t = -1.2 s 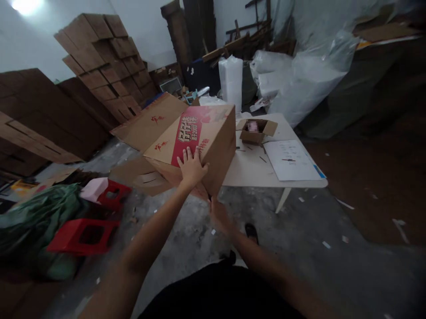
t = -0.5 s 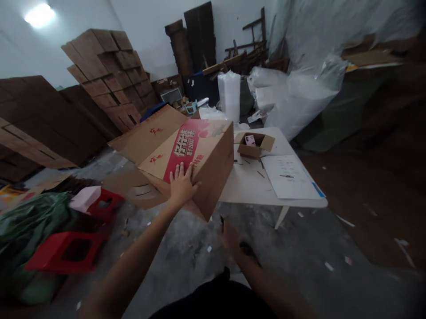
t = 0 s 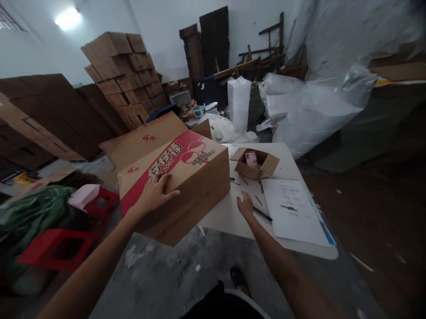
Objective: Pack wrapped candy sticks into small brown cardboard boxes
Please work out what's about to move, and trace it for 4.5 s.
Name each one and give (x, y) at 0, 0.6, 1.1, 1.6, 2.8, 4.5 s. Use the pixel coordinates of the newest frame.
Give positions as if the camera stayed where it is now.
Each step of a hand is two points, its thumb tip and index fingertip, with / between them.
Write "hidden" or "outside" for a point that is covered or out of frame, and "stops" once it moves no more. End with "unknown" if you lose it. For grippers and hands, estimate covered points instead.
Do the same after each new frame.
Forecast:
large cardboard box with red print: (172, 179) (181, 170) (180, 167) (193, 161) (188, 167) outside
left hand: (179, 190)/(170, 175) (197, 173)/(186, 159) (199, 172)/(186, 160) (213, 169)/(195, 156) (210, 128)/(195, 132) outside
right hand: (240, 197)/(243, 192) (230, 178)/(231, 180) (221, 189)/(225, 190) (225, 199)/(228, 203) (218, 191)/(220, 197) outside

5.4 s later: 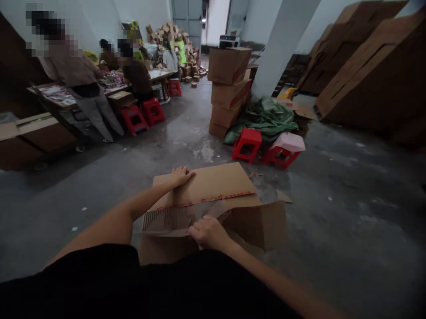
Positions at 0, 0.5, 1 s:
large cardboard box with red print: (206, 211) (220, 206) (221, 206)
left hand: (193, 172)/(187, 173) (189, 190)/(180, 188) (198, 205)/(193, 205)

